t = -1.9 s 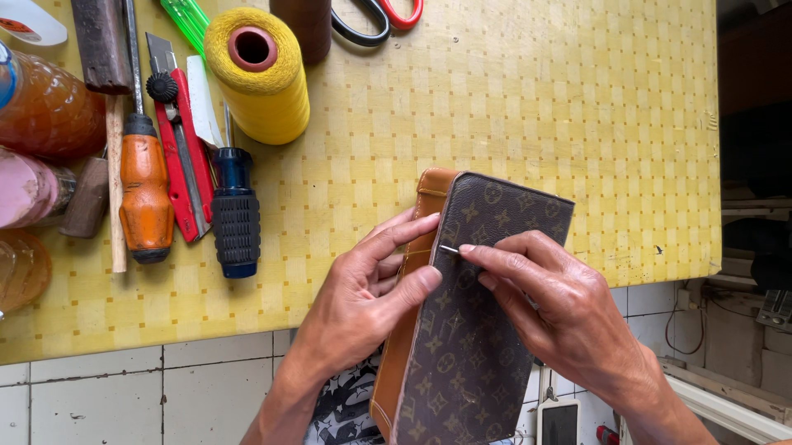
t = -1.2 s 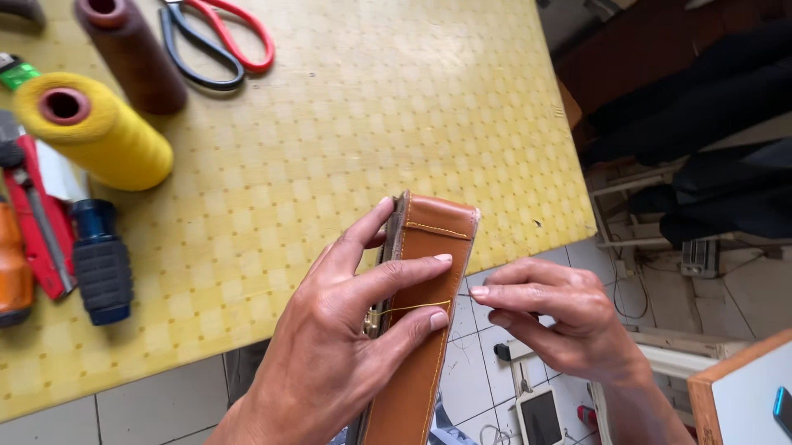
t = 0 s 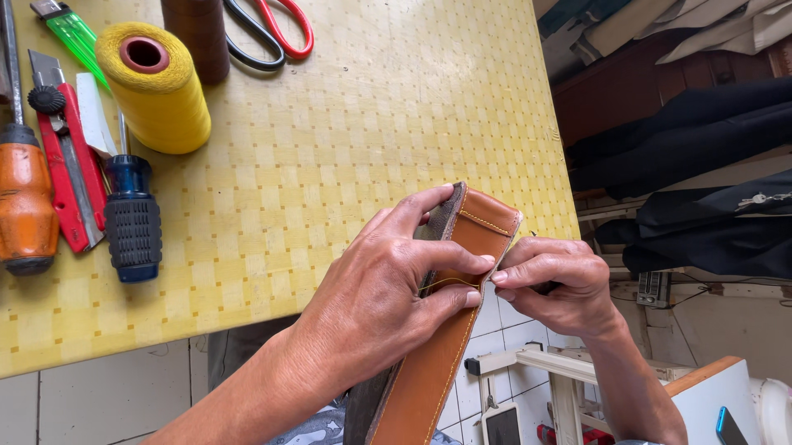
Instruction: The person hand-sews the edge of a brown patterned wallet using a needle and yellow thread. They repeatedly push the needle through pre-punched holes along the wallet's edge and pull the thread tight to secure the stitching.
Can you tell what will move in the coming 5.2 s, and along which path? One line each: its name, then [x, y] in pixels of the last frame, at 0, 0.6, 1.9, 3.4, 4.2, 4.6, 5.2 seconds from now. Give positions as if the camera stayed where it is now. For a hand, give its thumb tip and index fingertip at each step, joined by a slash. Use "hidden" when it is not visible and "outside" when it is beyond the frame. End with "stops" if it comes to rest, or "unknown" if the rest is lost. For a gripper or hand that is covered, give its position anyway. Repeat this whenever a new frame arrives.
brown patterned wallet: [433, 324] [441, 311] [458, 324] [483, 298] [475, 304] [335, 279] [329, 282]
sewing needle awl with dark handle: [505, 281] [505, 274] [537, 284] hidden [515, 274] [326, 182] [338, 194]
yellow thread strand: [450, 281] [452, 266] [524, 296] hidden [517, 273] [300, 188] [288, 196]
left hand: [475, 297]/[492, 267] [474, 287]/[489, 263] [513, 294]/[521, 308] [486, 296]/[485, 301] [495, 275]/[468, 288] [259, 209]/[278, 188] [225, 215]/[244, 203]
right hand: [496, 285]/[497, 278] [496, 283]/[496, 278] [518, 297]/[524, 285] [529, 293]/[518, 296] [512, 274]/[504, 291] [333, 189]/[328, 210] [344, 201]/[338, 195]

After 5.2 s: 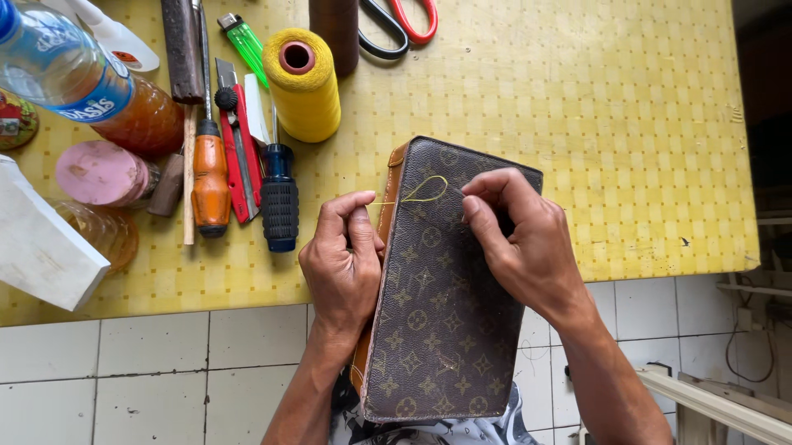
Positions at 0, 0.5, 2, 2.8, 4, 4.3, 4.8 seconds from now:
brown patterned wallet: [448, 282] [447, 285] [446, 283] [450, 277] [506, 277] stops
sewing needle awl with dark handle: [464, 193] [456, 215] [436, 212] [421, 216] hidden hidden [489, 205]
yellow thread strand: [415, 193] [402, 207] [403, 210] [397, 206] [459, 218] [436, 222] [433, 209]
left hand: [358, 208]/[375, 199] [346, 208]/[365, 203] [351, 207]/[362, 204] [355, 210]/[365, 202] [425, 274]/[434, 267] [382, 258]/[392, 256] [387, 213]/[387, 224]
right hand: [470, 201]/[464, 194] [464, 220]/[458, 217] [436, 225]/[439, 213] [426, 221]/[429, 215] [779, 253]/[766, 239] [488, 245]/[499, 206] [480, 228]/[486, 224]

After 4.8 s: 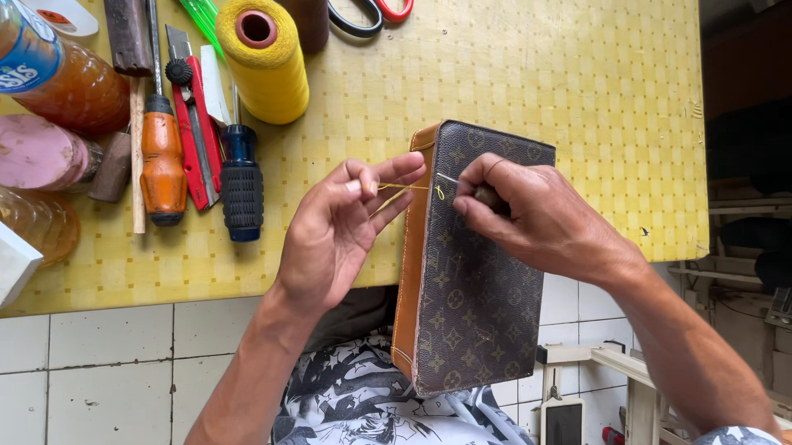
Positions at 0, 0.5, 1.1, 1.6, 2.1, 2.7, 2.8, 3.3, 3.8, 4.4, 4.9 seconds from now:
brown patterned wallet: [476, 260] [472, 261] [474, 249] [477, 258] [477, 258] [466, 264] [467, 262] [465, 265] [467, 265] [499, 287] [568, 310]
sewing needle awl with dark handle: [468, 185] [479, 181] [459, 200] hidden hidden [462, 190] [454, 188] [449, 189] [448, 189] [546, 236] [660, 258]
left hand: [363, 191]/[363, 201] [412, 199]/[412, 181] [407, 183]/[390, 207] [391, 250]/[377, 222] [374, 230]/[362, 177] [414, 207]/[422, 163] [414, 207]/[425, 164] [415, 208]/[429, 164] [417, 210]/[429, 164] [504, 252]/[508, 204] [621, 276]/[637, 220]
right hand: [458, 208]/[464, 205] [454, 189]/[458, 180] [443, 191]/[441, 193] [606, 211]/[611, 185] unknown

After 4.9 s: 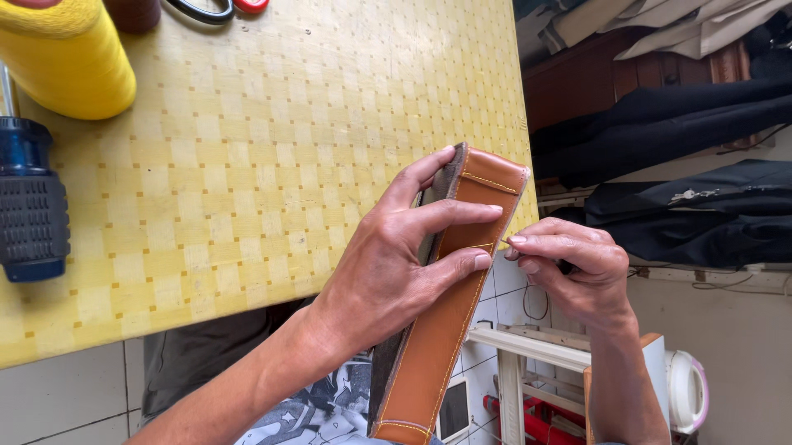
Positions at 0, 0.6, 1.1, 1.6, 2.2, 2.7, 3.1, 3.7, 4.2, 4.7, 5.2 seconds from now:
brown patterned wallet: [448, 299] [449, 302] [439, 298] [444, 301] [454, 303] [484, 303] [451, 305] [364, 273] stops
sewing needle awl with dark handle: [512, 244] [519, 246] [506, 242] [506, 243] [522, 254] [554, 258] [506, 251] [322, 209] [319, 205] [318, 206] [333, 198]
yellow thread strand: [480, 246] [480, 246] [480, 246] [480, 246] [484, 254] [523, 273] [477, 263] [279, 217] [289, 207] [295, 210] [309, 202]
left hand: [487, 261]/[494, 211] [492, 261]/[507, 232] [478, 258]/[495, 229] [480, 259]/[496, 238] [498, 267]/[511, 235] [528, 280]/[544, 234] [482, 273]/[483, 243] [238, 236]/[241, 240] [273, 216]/[272, 205] [280, 228]/[280, 210] [282, 213]/[288, 208]
right hand: [520, 260]/[514, 245] [517, 251]/[519, 246] [506, 246]/[510, 245] [513, 256]/[513, 246] [520, 263]/[526, 253] [546, 264]/[547, 256] [503, 261]/[506, 251] [318, 218]/[317, 211] [314, 215]/[318, 204] [307, 211]/[332, 195] [307, 210]/[347, 192]

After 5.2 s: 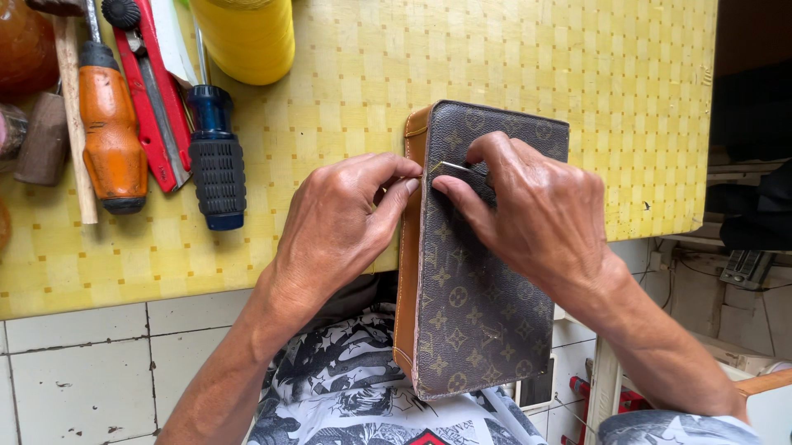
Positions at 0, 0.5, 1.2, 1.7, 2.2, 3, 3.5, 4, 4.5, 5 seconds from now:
sewing needle awl with dark handle: [465, 169] [493, 143] [512, 172] [480, 177] [483, 178] [736, 227] [492, 191] [507, 197] [520, 166] [504, 172]
yellow thread strand: [433, 169] [457, 151] [445, 164] [443, 169] [445, 170] [449, 177] [465, 180] [466, 178] [443, 172] [494, 202]
left hand: [414, 185]/[419, 179] [414, 176]/[420, 167] [399, 164]/[409, 155] [405, 165]/[413, 155] [407, 167]/[415, 157] [392, 168]/[400, 170] [410, 175]/[411, 182] [396, 161]/[410, 175] [423, 168]/[439, 146] [418, 166]/[415, 177]
right hand: [437, 181]/[481, 163] [501, 153]/[496, 159] [510, 179]/[527, 178] [481, 172]/[500, 176] [485, 186]/[497, 185] [781, 204]/[776, 204] [476, 209]/[492, 185] [494, 209]/[499, 199] [496, 157]/[497, 151] [476, 153]/[475, 149]

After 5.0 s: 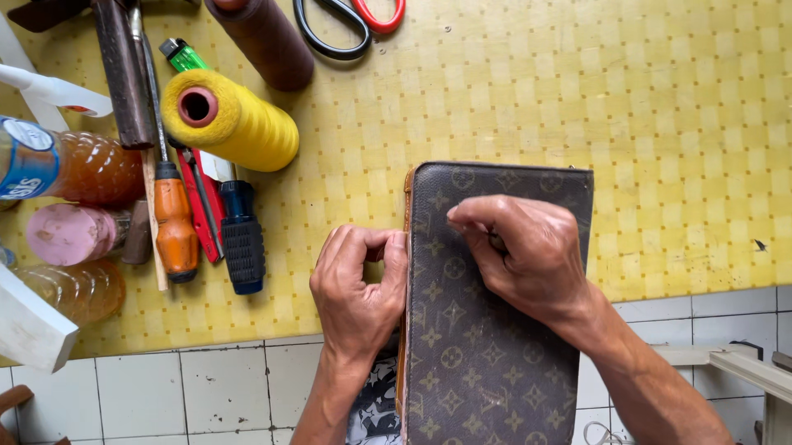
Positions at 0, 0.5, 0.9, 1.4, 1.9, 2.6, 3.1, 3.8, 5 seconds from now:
brown patterned wallet: [493, 315] [495, 308] [478, 328] [473, 343] [469, 326] [451, 339] [534, 405] [552, 444] [550, 409]
sewing needle awl with dark handle: [488, 235] [488, 229] [601, 259] [749, 298] [445, 246] [430, 270] [648, 344] [697, 380] [720, 353]
yellow thread strand: [466, 272] [527, 301] [578, 325] [578, 325] [578, 325] [578, 325] [578, 325] [578, 325] [635, 325]
left hand: [399, 233]/[399, 243] [396, 232]/[391, 246] [342, 267]/[329, 252] [421, 277]/[423, 215] [421, 273]/[423, 209] [401, 289]/[410, 237] [587, 401]/[586, 331] outside/[670, 395] [649, 412]/[672, 382]
right hand: [458, 215]/[450, 215] [460, 216]/[463, 216] outside [716, 305]/[721, 253] [463, 278]/[445, 246] [456, 295]/[431, 267] [650, 365]/[644, 347] [691, 379]/[694, 377] [711, 369]/[719, 360]

